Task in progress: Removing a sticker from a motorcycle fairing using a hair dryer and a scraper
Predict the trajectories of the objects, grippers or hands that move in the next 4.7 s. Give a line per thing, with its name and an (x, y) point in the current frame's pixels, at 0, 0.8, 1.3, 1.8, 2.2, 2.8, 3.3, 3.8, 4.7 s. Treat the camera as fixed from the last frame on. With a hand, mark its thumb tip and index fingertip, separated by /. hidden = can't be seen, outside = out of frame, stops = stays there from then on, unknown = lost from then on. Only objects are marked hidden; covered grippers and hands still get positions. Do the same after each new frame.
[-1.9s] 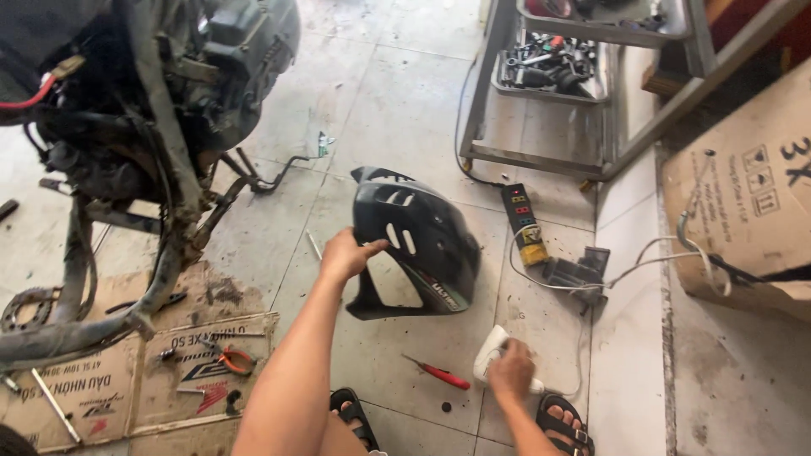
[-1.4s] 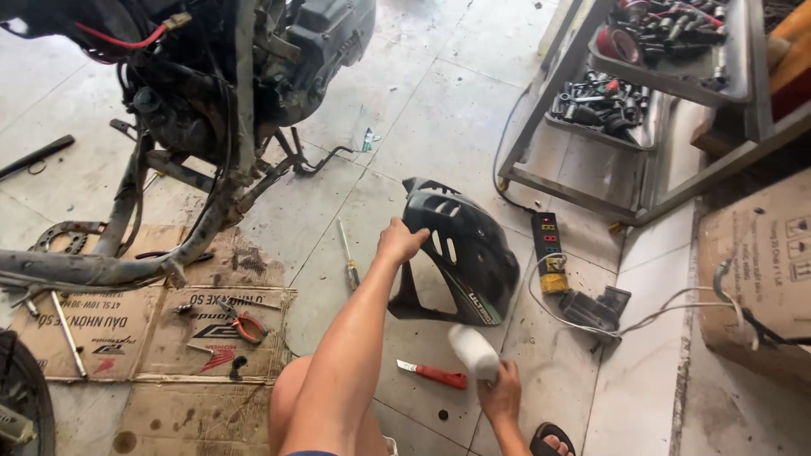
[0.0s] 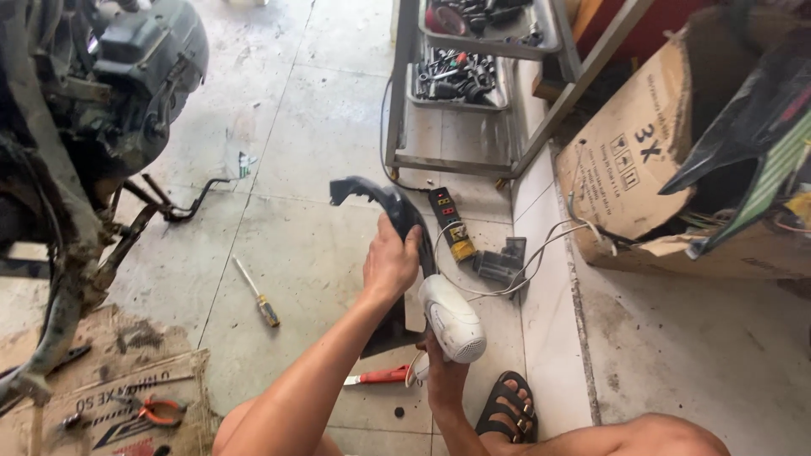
black motorcycle fairing: (418, 263) (450, 268) (444, 274) (441, 271) (440, 257) (433, 258) (434, 256) (426, 257) (415, 308)
white hair dryer: (452, 320) (481, 338) (491, 342) (476, 337) (472, 326) (463, 317) (467, 311) (466, 311) hidden
left hand: (413, 230)/(393, 222) (447, 220)/(429, 221) (437, 217)/(412, 186) (437, 235)/(422, 191) (432, 220)/(421, 179) (416, 218)/(405, 183) (423, 217)/(407, 189) (416, 215)/(404, 188) (390, 311)/(384, 304)
right hand: (430, 337)/(438, 319) (452, 352)/(462, 336) (454, 350)/(466, 332) (452, 345)/(459, 329) (451, 336)/(460, 321) (439, 337)/(449, 318) (441, 327)/(453, 308) (448, 337)/(454, 319) (445, 243)/(440, 234)

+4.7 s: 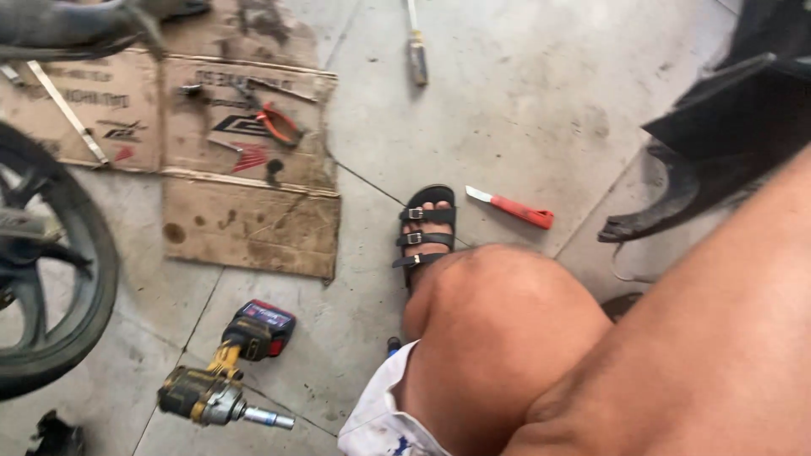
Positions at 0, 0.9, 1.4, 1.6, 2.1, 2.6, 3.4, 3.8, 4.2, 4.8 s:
black motorcycle fairing: (722, 146) outside outside outside outside outside outside outside outside outside
white hair dryer: hidden outside (766, 170) (773, 171) (745, 175) (711, 186) (788, 179) (733, 189) (741, 185) outside
left hand: (670, 131)/(652, 113) outside outside outside outside outside outside outside outside outside
right hand: (706, 55)/(704, 36) (772, 192)/(769, 197) (700, 176)/(760, 164) (703, 178)/(770, 164) (692, 179)/(742, 170) (671, 197)/(690, 203) (731, 188)/(764, 176) (680, 199)/(713, 188) (687, 197)/(722, 185) (801, 174)/outside

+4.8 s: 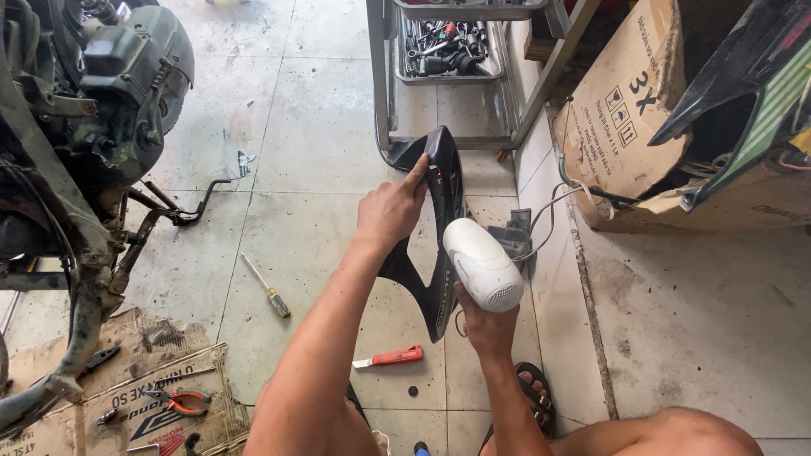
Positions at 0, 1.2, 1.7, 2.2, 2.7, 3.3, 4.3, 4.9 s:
black motorcycle fairing: (445, 215) (435, 221) (435, 221) (445, 222) (452, 224) (437, 227) (437, 229) (453, 234)
white hair dryer: (482, 266) (462, 305) (457, 296) (466, 283) (475, 281) (453, 289) (445, 299) (487, 281)
left hand: (425, 187)/(428, 156) (392, 185)/(386, 157) (395, 189)/(395, 159) (406, 201)/(415, 167) (412, 216)/(426, 183) (393, 203)/(401, 173) (394, 202)/(407, 169) (424, 213)/(444, 182)
right hand: (453, 281)/(474, 269) (440, 324)/(461, 305) (439, 319)/(457, 300) (444, 308)/(460, 289) (452, 305)/(468, 287) (438, 314)/(455, 294) (433, 324)/(454, 297) (462, 301)/(494, 282)

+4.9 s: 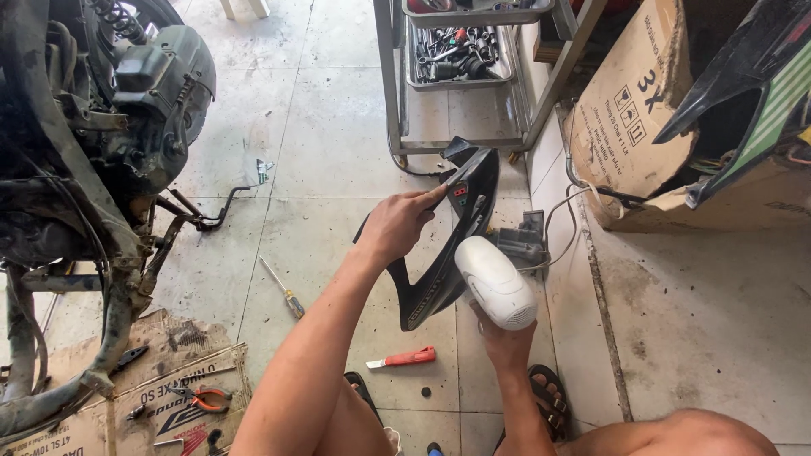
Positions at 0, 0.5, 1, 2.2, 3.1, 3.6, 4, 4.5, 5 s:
black motorcycle fairing: (459, 236) (454, 234) (435, 227) (419, 231) (434, 227) stops
white hair dryer: (494, 282) (481, 288) (446, 305) (457, 242) (483, 252) stops
left hand: (429, 215)/(449, 184) (422, 209)/(440, 179) (387, 198)/(399, 165) (396, 197)/(404, 168) (419, 207)/(423, 178) (422, 208)/(425, 179) (421, 209)/(422, 177) (424, 208)/(426, 177) (427, 233)/(420, 165)
right hand: (469, 303)/(501, 283) (453, 310)/(484, 287) (436, 328)/(448, 312) (439, 261)/(454, 250) (457, 273)/(482, 252) stops

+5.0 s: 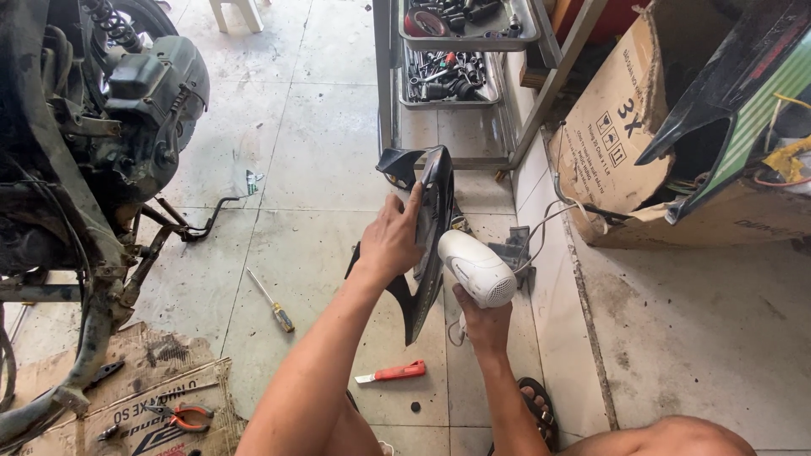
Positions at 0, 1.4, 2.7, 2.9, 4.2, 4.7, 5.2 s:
left hand: (421, 247)/(416, 181) (417, 225)/(414, 179) (417, 215)/(415, 189) stops

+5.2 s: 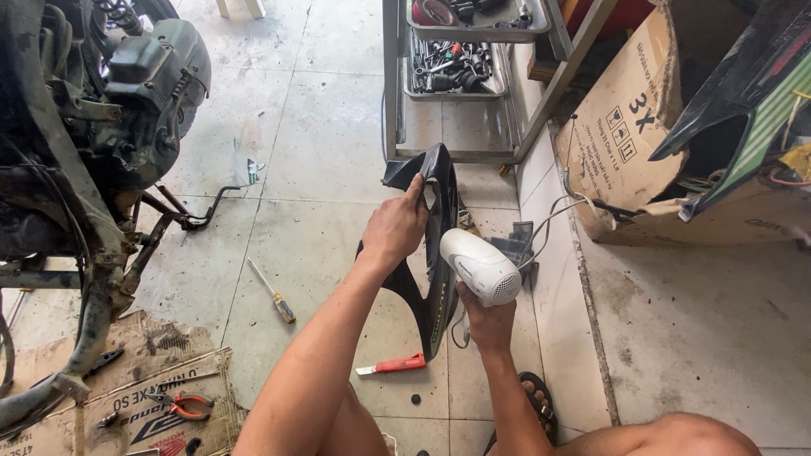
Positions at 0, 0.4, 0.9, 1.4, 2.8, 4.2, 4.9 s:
white hair dryer: (480, 267) (481, 266) (481, 266) (500, 272) (451, 312) stops
right hand: (454, 286)/(478, 264) (453, 285)/(477, 264) (454, 285)/(478, 263) (475, 280)/(495, 285) (442, 238)/(441, 212) (449, 233)/(459, 208) (451, 230)/(459, 201)

